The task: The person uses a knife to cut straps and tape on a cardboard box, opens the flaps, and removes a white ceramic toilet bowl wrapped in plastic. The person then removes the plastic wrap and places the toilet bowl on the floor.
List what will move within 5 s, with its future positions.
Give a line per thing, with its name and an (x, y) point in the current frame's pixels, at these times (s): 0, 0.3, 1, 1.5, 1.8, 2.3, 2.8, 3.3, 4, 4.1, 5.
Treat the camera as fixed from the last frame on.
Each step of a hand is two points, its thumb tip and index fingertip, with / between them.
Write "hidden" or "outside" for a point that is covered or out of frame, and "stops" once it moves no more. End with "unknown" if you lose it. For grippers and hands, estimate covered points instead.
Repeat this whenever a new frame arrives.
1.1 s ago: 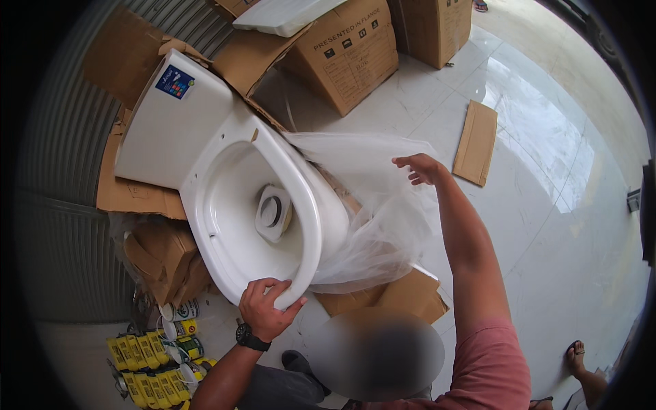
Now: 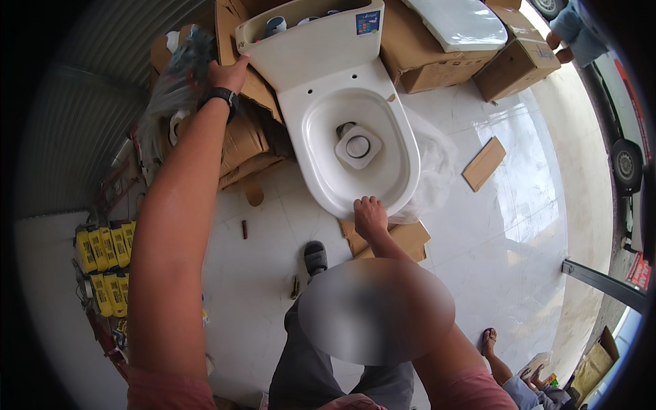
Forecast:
white ceramic toilet: (336, 111) (342, 111) (355, 145) (372, 147) (381, 158) (400, 180) (399, 190) (404, 189) (372, 182) (372, 191) (373, 212)
translucent plastic wrap: (433, 169) (433, 169) (433, 169) (380, 196) (357, 208) (329, 221) (297, 224) (327, 107) stops
large open cardboard box: (246, 67) (248, 67) (233, 56) (293, 16) (356, 70) (356, 70) (356, 70) (356, 70) (301, 56) (297, 58) (304, 80)
left hand: (247, 57)/(217, 62) (231, 62)/(222, 62) (207, 79)/(203, 77) (247, 95)/(231, 86) (309, 170)/(306, 162) (296, 194)/(293, 185) (268, 234)/(259, 225) (227, 121)/(227, 113) (233, 56)/(234, 33) (220, 66)/(223, 45) (197, 87)/(201, 75)
right hand: (360, 214)/(360, 211) (355, 210)/(355, 208) (378, 264)/(376, 260) (384, 283)/(389, 263) (364, 286)/(384, 263) (371, 288)/(386, 273) (371, 287)/(389, 273) (366, 287)/(392, 276) (448, 153)/(449, 157) (449, 153)/(450, 158) (456, 143)/(455, 147)

